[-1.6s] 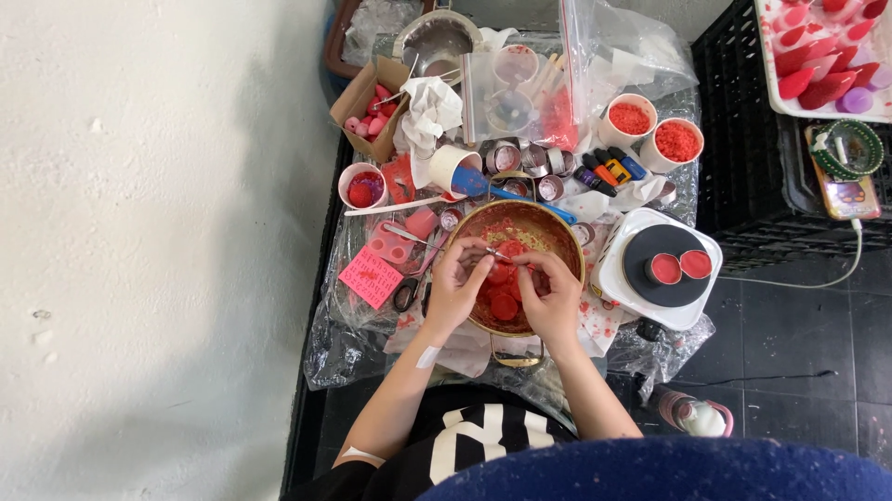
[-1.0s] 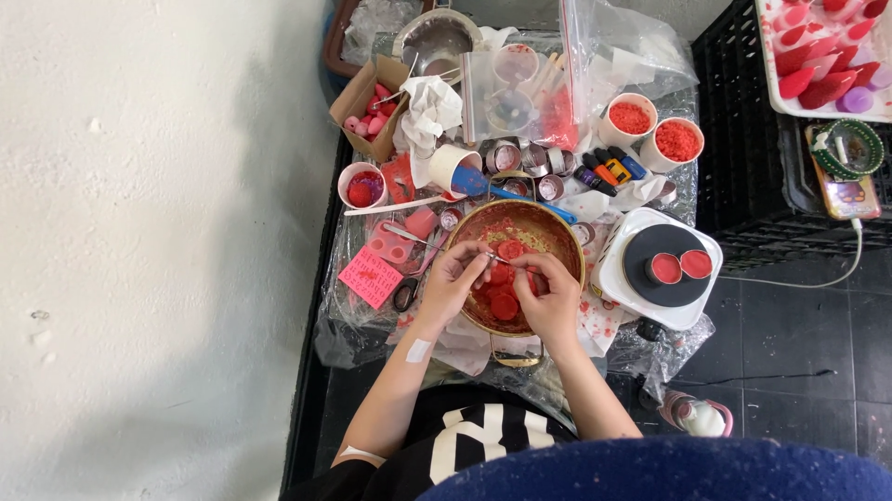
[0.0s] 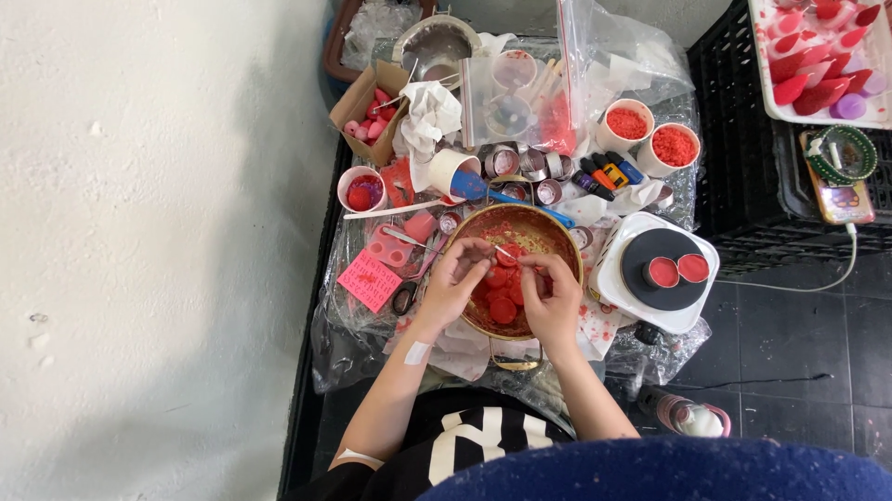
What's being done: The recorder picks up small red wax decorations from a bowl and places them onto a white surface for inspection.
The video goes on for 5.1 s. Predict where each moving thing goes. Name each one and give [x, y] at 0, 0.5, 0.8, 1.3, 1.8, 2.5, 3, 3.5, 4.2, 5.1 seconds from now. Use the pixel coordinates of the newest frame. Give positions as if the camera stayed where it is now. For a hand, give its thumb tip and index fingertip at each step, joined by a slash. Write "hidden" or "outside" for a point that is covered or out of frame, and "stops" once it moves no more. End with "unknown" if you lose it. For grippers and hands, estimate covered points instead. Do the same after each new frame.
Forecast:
left hand: [485, 263]/[487, 248] [486, 261]/[488, 254] [484, 261]/[489, 255] [488, 264]/[486, 258] [491, 265]/[489, 260] [481, 259]/[477, 250] [496, 261]/[492, 263] [487, 255]/[492, 261] [488, 261]/[500, 255] [466, 252]/[498, 260]

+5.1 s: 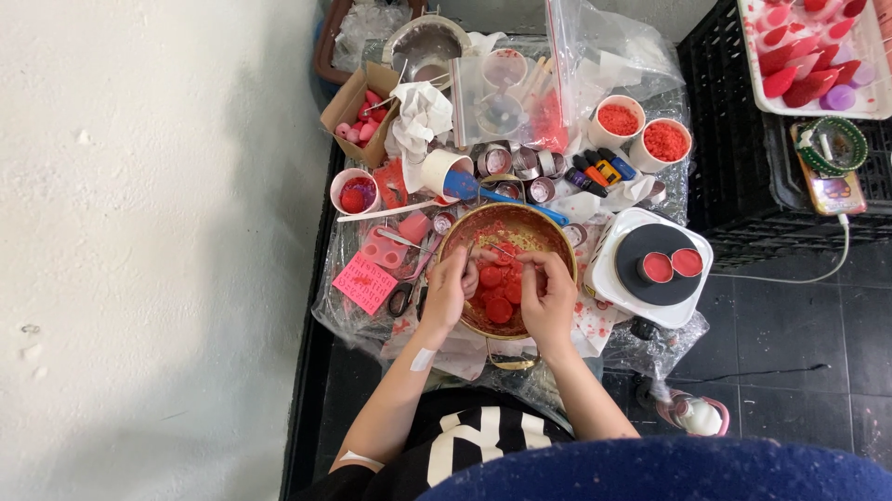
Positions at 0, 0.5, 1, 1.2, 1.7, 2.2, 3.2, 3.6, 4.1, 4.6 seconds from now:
pink-handled metal craft tool: [520, 260] [508, 272] [503, 266] [515, 259] [509, 260] [510, 271] [662, 290] [700, 292] [694, 292] [691, 285]
metal tweezers: [466, 263] [466, 263] [464, 264] [463, 266] [463, 267] [468, 286] [438, 252] hidden hidden hidden
left hand: [461, 250]/[493, 258] [460, 250]/[496, 248] [450, 248]/[488, 252] [466, 256]/[483, 273] [494, 274]/[486, 279] [488, 278]/[485, 286] [446, 260]/[458, 258] [446, 263]/[457, 267] stops
right hand: [528, 266]/[523, 259] [504, 274]/[504, 263] [509, 270]/[507, 262] [519, 264]/[518, 256] [513, 266]/[513, 257] [521, 270]/[510, 262] [662, 289]/[650, 277] [706, 293]/[696, 287] [699, 291]/[689, 286] [696, 283]/[683, 281]

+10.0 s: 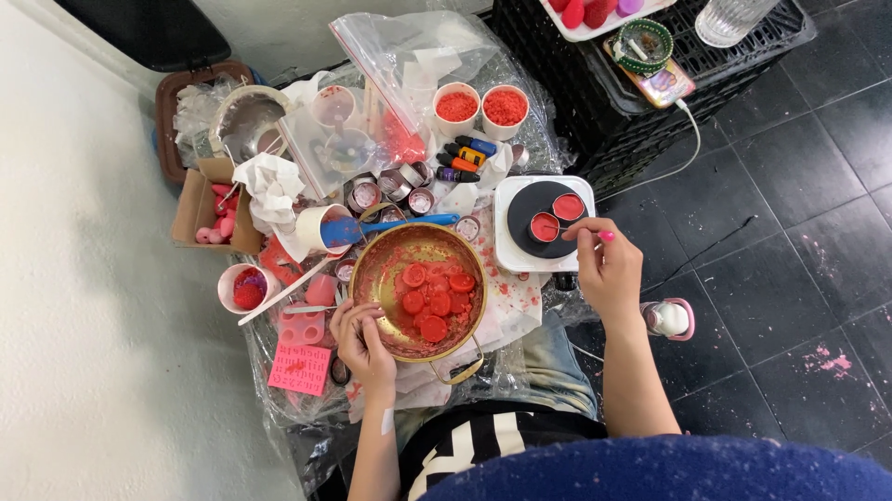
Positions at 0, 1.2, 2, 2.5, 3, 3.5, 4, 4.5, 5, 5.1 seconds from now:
pink-handled metal craft tool: [580, 232] [583, 233] [592, 233] [601, 216] [604, 216] [603, 216] [450, 296] [432, 301] [424, 300] [409, 304]
metal tweezers: hidden hidden hidden hidden hidden hidden hidden [419, 312] [441, 299] [461, 293]
left hand: [367, 316]/[381, 315] [366, 316]/[381, 315] [366, 317]/[381, 315] [366, 317]/[380, 315] [366, 317]/[380, 316] [366, 317]/[380, 316] [395, 308]/[420, 308] [406, 284]/[440, 272] [423, 304]/[426, 270] [401, 303]/[409, 280]
right hand: [583, 229]/[575, 230] [586, 230]/[577, 231] [597, 227]/[587, 228] [609, 211]/[599, 214] [612, 211]/[603, 213] [613, 213]/[603, 213] [458, 298]/[445, 284] [440, 318]/[438, 292] [448, 311]/[450, 293] [463, 305]/[465, 290]

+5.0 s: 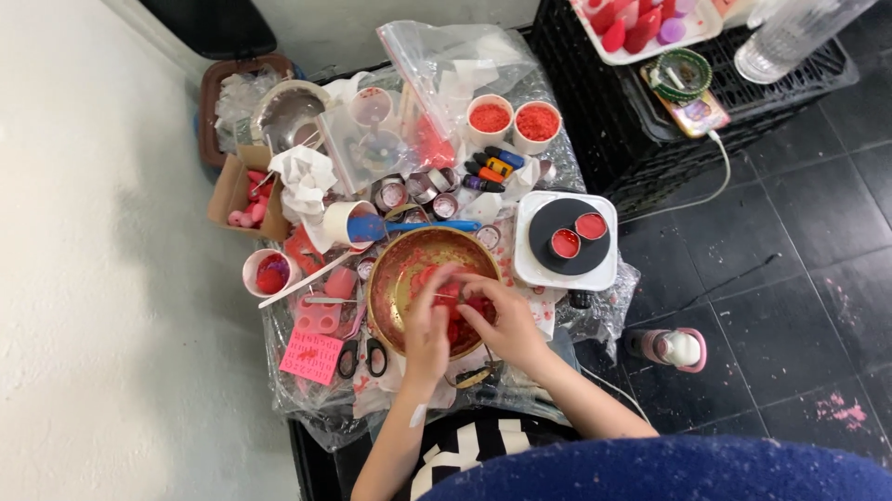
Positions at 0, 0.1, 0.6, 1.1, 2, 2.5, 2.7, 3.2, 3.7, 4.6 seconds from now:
pink-handled metal craft tool: [443, 295] [428, 298] [407, 310] [405, 305] [407, 304] [404, 306] [403, 307] hidden hidden hidden
metal tweezers: [460, 296] [480, 292] [635, 240] [607, 239] [606, 242] [616, 240] [583, 244] [451, 292] [448, 286] [450, 278]
tealight tin with red wax: [590, 227] [590, 227] [590, 227] [590, 227] [591, 227] [597, 223] [568, 226] [422, 283] [420, 280] [426, 263]
left hand: [442, 298]/[448, 266] [420, 295]/[430, 274] [405, 307]/[415, 297] [402, 304]/[411, 295] [404, 304]/[414, 294] [403, 304]/[411, 295] [403, 307]/[410, 296] [377, 323]/[392, 314] stops
right hand: [466, 308]/[469, 291] [481, 304]/[485, 289] [626, 240]/[634, 234] [605, 241]/[614, 234] [609, 243]/[617, 238] [615, 241]/[623, 237] [589, 244]/[597, 240] [456, 296]/[461, 297] [452, 286]/[454, 295] [460, 275]/[454, 284]

